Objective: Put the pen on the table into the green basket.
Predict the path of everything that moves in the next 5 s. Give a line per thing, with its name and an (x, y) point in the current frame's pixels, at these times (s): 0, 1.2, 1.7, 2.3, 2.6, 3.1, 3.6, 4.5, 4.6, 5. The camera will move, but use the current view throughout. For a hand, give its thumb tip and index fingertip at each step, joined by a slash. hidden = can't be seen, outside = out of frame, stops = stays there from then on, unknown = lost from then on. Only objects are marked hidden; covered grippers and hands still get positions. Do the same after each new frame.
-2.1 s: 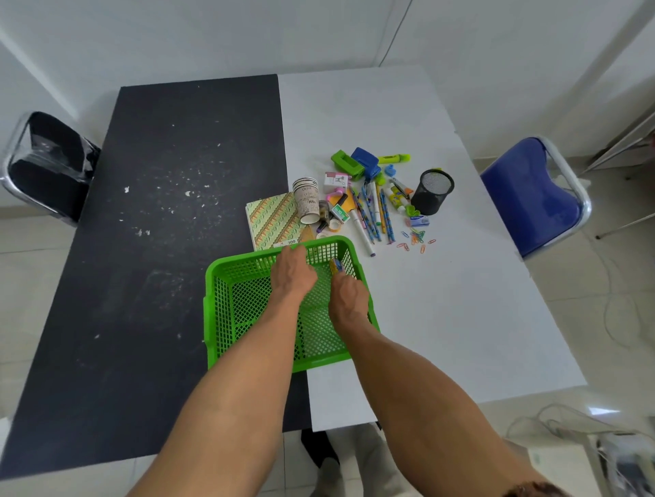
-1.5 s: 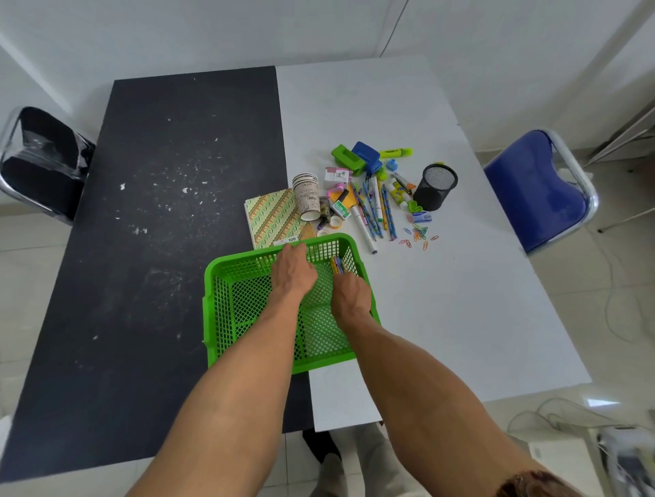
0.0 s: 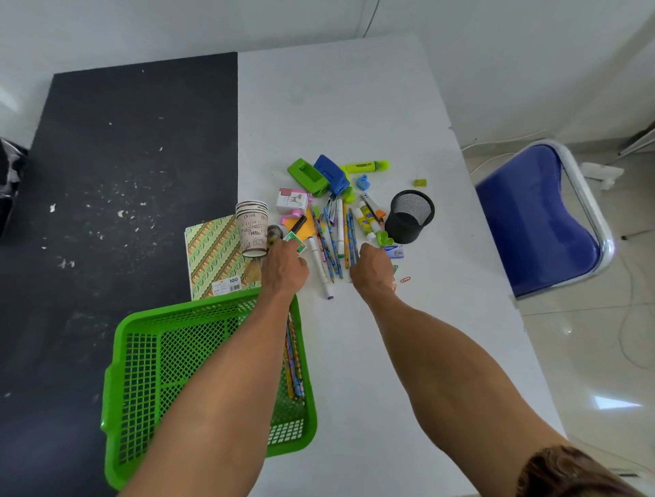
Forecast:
blue patterned pencil: (347, 244) (270, 334) (277, 343) (278, 342) (274, 341) (288, 365) stops
blue patterned pencil: (352, 240) (352, 240) (352, 240) (352, 240) (352, 240) (352, 240) (352, 240) (360, 249) (360, 248) (303, 241)
left hand: (299, 256)/(296, 243) (217, 318)/(213, 294) (213, 337)/(210, 314) (217, 332)/(213, 311) (224, 326)/(221, 298) (271, 288)/(268, 268) (306, 257)/(301, 242) (289, 257)/(285, 241) (286, 260)/(282, 247) (247, 284)/(240, 269)
right hand: (361, 265)/(363, 257) (266, 369)/(265, 347) (270, 390)/(271, 376) (275, 387)/(274, 376) (276, 383)/(275, 372) (324, 303)/(328, 296) (355, 269)/(357, 253) (361, 283)/(372, 270) (361, 285)/(369, 275) (299, 293)/(302, 276)

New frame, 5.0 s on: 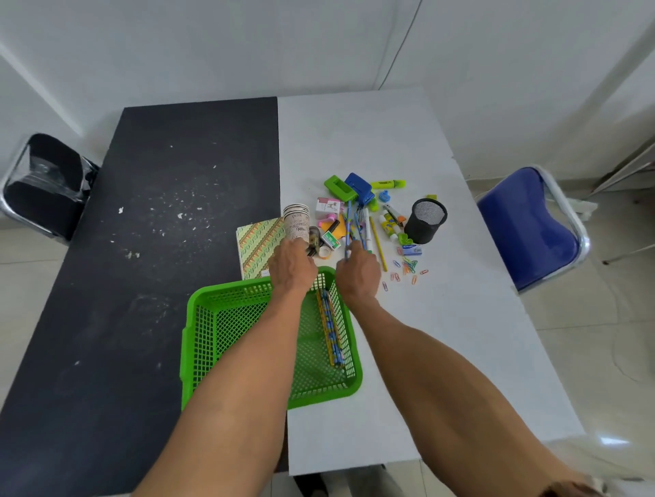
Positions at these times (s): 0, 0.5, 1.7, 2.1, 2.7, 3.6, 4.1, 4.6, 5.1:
yellow pencil: (378, 244) (378, 244) (378, 244) (378, 244) (381, 238) (318, 295) (331, 313) hidden hidden
blue patterned pencil: (348, 227) (322, 308) (335, 330) (335, 330) (335, 330) hidden hidden hidden hidden
left hand: (308, 256)/(301, 245) (284, 282)/(279, 268) (314, 261)/(307, 250) (338, 248)/(334, 239) (340, 243)/(335, 235) (290, 289)/(288, 274) (288, 306)/(281, 297) (300, 273)/(296, 262) (335, 254)/(331, 246)
right hand: (351, 261)/(351, 250) (329, 338)/(324, 333) (359, 278)/(355, 275) (385, 261)/(383, 256) (393, 255)/(390, 249) (325, 329)/(321, 321) (327, 339)/(321, 338) (331, 292)/(328, 292) (376, 271)/(374, 266)

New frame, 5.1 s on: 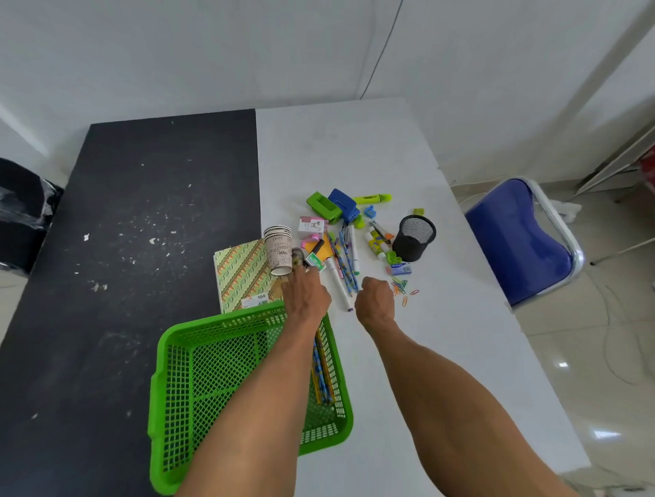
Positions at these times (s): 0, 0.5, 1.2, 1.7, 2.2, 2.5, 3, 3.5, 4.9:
blue patterned pencil: (349, 256) (351, 252) (325, 272) (302, 349) (304, 351) (302, 349) (313, 357) (313, 357) hidden
left hand: (318, 283)/(314, 274) (326, 270)/(321, 263) (292, 300)/(284, 285) (268, 333)/(261, 305) (268, 339)/(260, 315) (268, 334)/(261, 311) (263, 334)/(255, 313) (264, 330)/(257, 307) (315, 269)/(309, 253)
right hand: (364, 298)/(362, 293) (361, 284)/(364, 275) (337, 315)/(334, 304) (314, 388)/(309, 368) (317, 388)/(312, 380) (310, 383)/(307, 374) (296, 391)/(296, 374) (303, 383)/(306, 369) (355, 287)/(353, 280)

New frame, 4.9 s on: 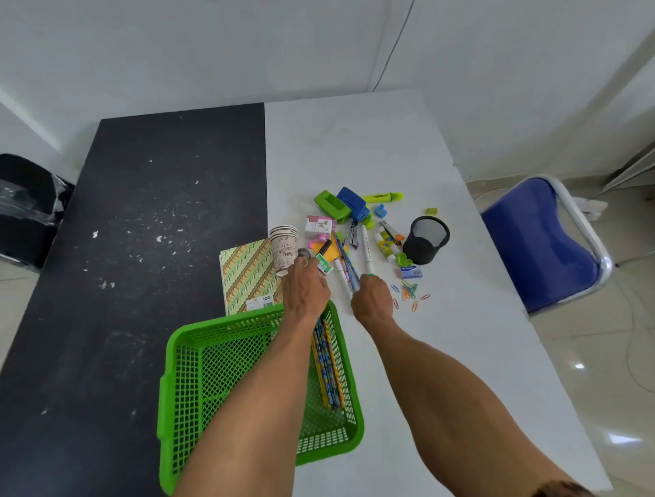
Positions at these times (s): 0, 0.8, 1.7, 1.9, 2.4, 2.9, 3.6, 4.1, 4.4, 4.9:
blue patterned pencil: (351, 266) (359, 281) (293, 406) (293, 396) (301, 398) (301, 398) hidden hidden hidden hidden
blue patterned pencil: (347, 268) (347, 268) (347, 268) (347, 268) (347, 268) (347, 268) (349, 260) (364, 264) (343, 264) (329, 336)
left hand: (321, 272)/(315, 255) (303, 290)/(299, 274) (290, 375)/(288, 369) (292, 377)/(292, 357) (313, 356)/(307, 360) (317, 348)/(322, 360) (319, 343)/(317, 345) (316, 345)/(320, 347) (314, 347)/(324, 359) (311, 351)/(317, 353)
right hand: (362, 292)/(361, 284) (367, 311)/(367, 302) (329, 400)/(326, 390) (330, 393)/(324, 385) (330, 355)/(329, 354) (353, 306)/(354, 312) (359, 288)/(357, 284) (370, 299)/(371, 291) (346, 301)/(347, 290) (334, 377)/(329, 368)

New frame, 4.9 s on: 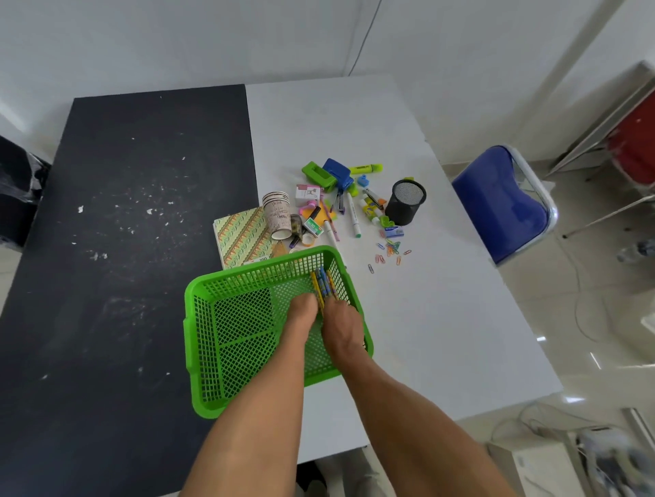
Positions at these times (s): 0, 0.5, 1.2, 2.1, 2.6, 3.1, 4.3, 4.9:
blue patterned pencil: (325, 285) (325, 279) (334, 298) (334, 298) (334, 298) hidden hidden hidden
pink pencil: (330, 220) (330, 220) (330, 220) (327, 212) (340, 209) (325, 252) (330, 283) (331, 282)
left hand: (312, 295)/(316, 301) (316, 292)/(323, 299) (320, 276)/(319, 284) (314, 269)/(314, 279) (312, 271)/(316, 284) (308, 282)/(313, 299) (308, 280)/(323, 298) (307, 277)/(322, 298)
right hand: (335, 312)/(330, 307) (331, 299)/(325, 295) (359, 237)/(355, 235) (343, 229)/(336, 225) (349, 233)/(344, 225) (334, 282)/(330, 277) (333, 308)/(329, 303) (330, 309)/(326, 308)

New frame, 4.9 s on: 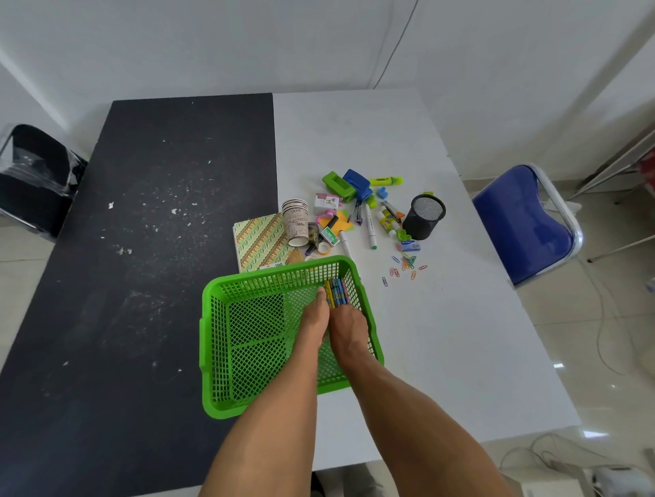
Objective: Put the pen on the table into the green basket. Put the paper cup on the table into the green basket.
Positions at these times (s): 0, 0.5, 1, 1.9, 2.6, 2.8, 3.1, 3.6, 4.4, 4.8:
black mesh pen holder: (424, 216) (424, 216) (424, 216) (424, 216) (423, 216) (423, 216) (405, 193) (273, 301) (246, 372) (248, 376)
left hand: (321, 286)/(334, 308) (317, 282)/(326, 300) (313, 255)/(319, 274) (356, 213)/(359, 234) (401, 205)/(399, 223) (397, 200)/(396, 219) (376, 196)/(377, 212) (260, 277)/(252, 291) (226, 348)/(219, 354) (225, 349)/(219, 350)
right hand: (342, 320)/(338, 318) (342, 318)/(334, 317) (344, 290)/(339, 288) (399, 235)/(395, 234) (429, 231)/(432, 220) (430, 223)/(433, 210) (411, 190)/(418, 193) (263, 280)/(292, 266) (228, 350)/(263, 323) (225, 358)/(260, 329)

